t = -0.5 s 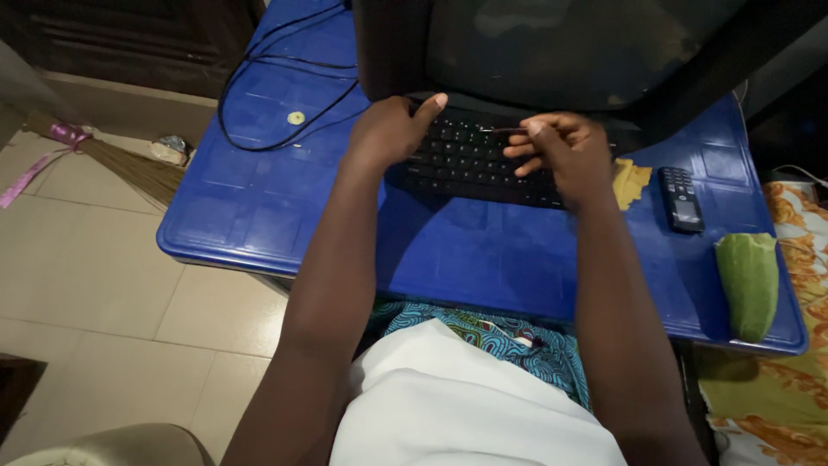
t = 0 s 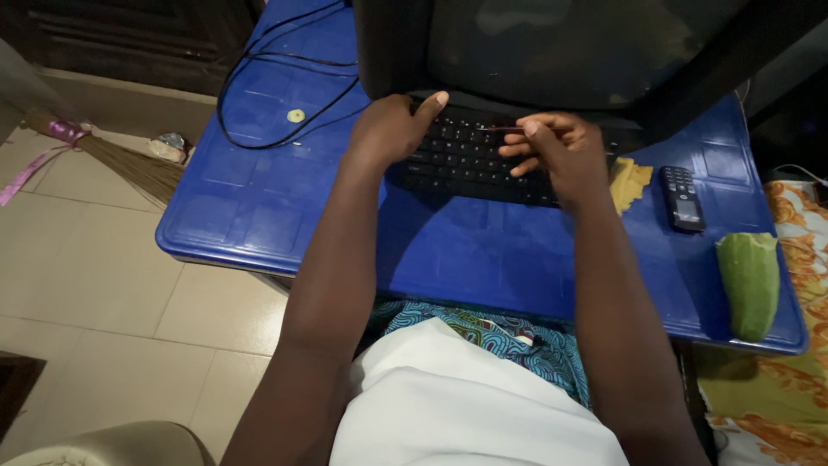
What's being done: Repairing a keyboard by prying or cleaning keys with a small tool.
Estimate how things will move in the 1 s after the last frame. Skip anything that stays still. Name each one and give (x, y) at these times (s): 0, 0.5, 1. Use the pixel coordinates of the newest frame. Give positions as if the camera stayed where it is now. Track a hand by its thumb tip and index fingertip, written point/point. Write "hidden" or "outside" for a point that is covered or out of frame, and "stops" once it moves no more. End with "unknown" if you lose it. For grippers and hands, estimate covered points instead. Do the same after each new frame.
left hand: (444, 93)/(414, 120) (443, 93)/(423, 104) (441, 95)/(430, 104)
right hand: (531, 119)/(520, 121) (532, 113)/(521, 117) (551, 110)/(539, 113)

